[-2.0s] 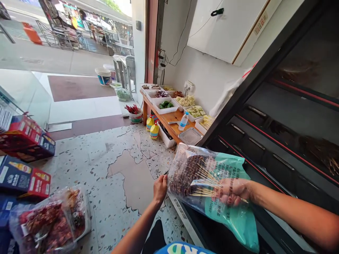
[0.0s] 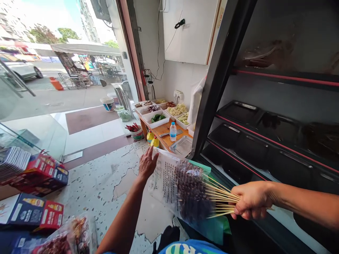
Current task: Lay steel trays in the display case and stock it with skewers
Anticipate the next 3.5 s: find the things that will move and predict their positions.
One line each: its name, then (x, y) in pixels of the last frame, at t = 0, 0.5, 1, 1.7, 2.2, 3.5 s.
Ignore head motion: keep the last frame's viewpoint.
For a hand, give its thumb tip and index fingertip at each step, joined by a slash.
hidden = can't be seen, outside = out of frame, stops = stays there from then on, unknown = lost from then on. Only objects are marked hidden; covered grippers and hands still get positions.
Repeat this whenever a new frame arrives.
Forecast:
bunch of meat skewers: (207, 194) (191, 170) (181, 152) (172, 164) (173, 168) (180, 160)
clear and teal plastic bag: (185, 190) (174, 170) (165, 143) (166, 156) (171, 159) (178, 156)
left hand: (158, 153)/(157, 147) (161, 139)/(158, 144) (145, 149)/(143, 150) (167, 174)/(169, 172) (162, 171)/(169, 170) (174, 168)/(177, 168)
right hand: (239, 218)/(236, 217) (215, 184)/(214, 186) (191, 167)/(191, 169) (180, 170)/(184, 170) (183, 174)/(183, 175) (181, 170)/(183, 168)

